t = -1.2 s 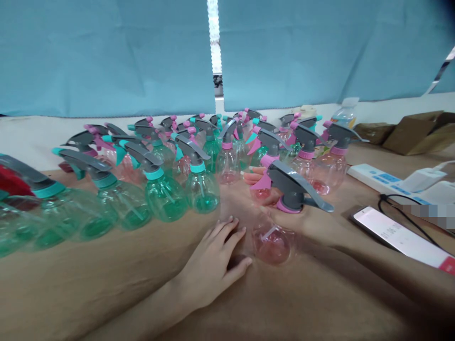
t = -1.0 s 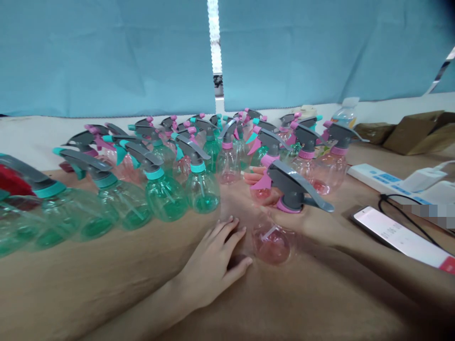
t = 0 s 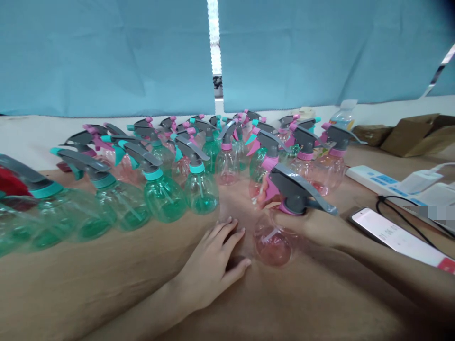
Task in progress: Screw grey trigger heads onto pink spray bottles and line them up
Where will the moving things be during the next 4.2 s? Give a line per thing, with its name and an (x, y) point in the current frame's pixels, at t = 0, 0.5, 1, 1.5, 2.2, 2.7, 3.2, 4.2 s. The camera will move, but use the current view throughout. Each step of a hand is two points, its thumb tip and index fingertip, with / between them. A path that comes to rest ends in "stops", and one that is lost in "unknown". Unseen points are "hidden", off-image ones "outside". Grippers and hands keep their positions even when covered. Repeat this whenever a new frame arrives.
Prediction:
pink spray bottle with grey trigger head: (282, 221) (280, 218) (280, 219) (280, 219) (272, 213) (235, 184) (234, 177) (234, 177)
pink spray bottle with grey trigger head: (267, 160) (267, 160) (267, 160) (267, 160) (267, 160) (267, 160) (265, 171) (294, 220)
left hand: (248, 262)/(245, 233) (248, 262)/(245, 233) (248, 262)/(245, 233) (247, 261)/(245, 232) (240, 266)/(240, 238) (231, 272)/(234, 243) (229, 268)/(234, 241) (274, 259)/(255, 211)
right hand: (271, 215)/(261, 210) (261, 210)/(255, 201) (265, 209)/(253, 194) (254, 208)/(255, 197) (276, 235)/(281, 206) (234, 192)/(245, 175) (249, 186)/(255, 171) (290, 235)/(297, 206)

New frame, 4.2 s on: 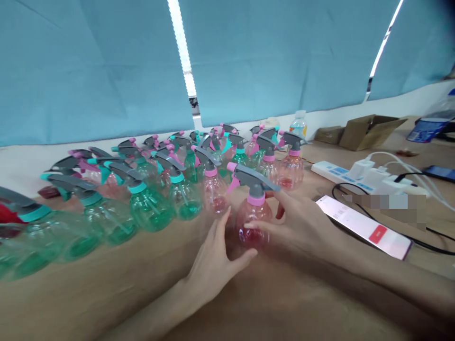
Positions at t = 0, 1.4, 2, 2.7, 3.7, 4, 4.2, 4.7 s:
left hand: (249, 249)/(230, 211) (244, 269)/(237, 230) (243, 267)/(237, 230) (243, 266)/(238, 234) unknown
right hand: (252, 223)/(261, 201) (235, 200)/(244, 203) (243, 197)/(245, 198) (248, 207)/(245, 203) (244, 206)/(248, 208) unknown

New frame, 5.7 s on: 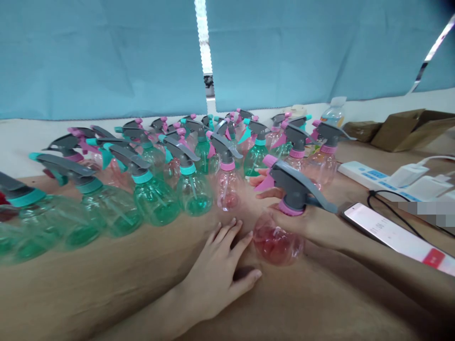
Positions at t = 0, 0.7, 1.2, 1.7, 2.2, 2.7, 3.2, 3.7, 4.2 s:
right hand: (267, 210)/(264, 210) (269, 212)/(260, 204) (275, 207)/(275, 208) unknown

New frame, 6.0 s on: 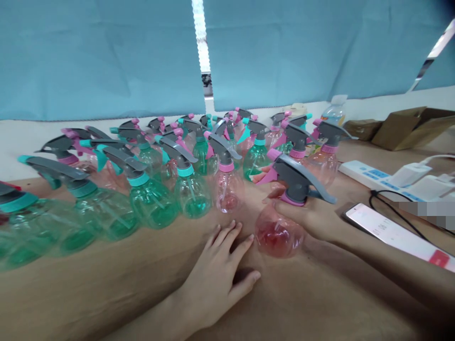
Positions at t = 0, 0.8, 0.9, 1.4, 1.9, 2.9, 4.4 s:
pink spray bottle with grey trigger head: (287, 208) (292, 216) (290, 216) (289, 216) (291, 217) (264, 172) (265, 167)
pink spray bottle with grey trigger head: (295, 158) (295, 158) (295, 158) (295, 158) (295, 158) (295, 158) (311, 175)
left hand: (258, 277)/(253, 240) (254, 270)/(253, 238) (255, 270)/(253, 238) (255, 271)/(252, 239) (255, 270)/(250, 239) (254, 258)/(253, 233) (292, 230)/(299, 216)
right hand: (275, 203)/(278, 202) (279, 207)/(277, 207) (278, 207)/(277, 209) (264, 212)/(262, 192) (284, 245)/(288, 201) (256, 187)/(267, 166) (308, 182)/(311, 169)

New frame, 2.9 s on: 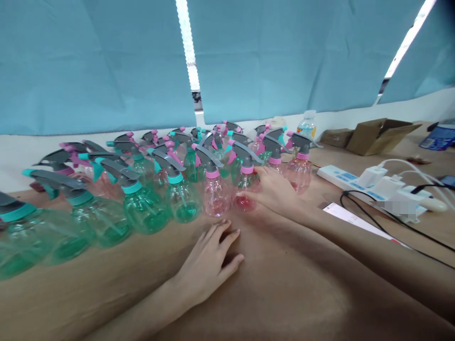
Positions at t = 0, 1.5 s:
pink spray bottle with grey trigger head: (274, 166) (287, 180)
left hand: (239, 257)/(239, 235) (270, 228)/(275, 216)
right hand: (241, 192)/(251, 173) (283, 186)/(287, 175)

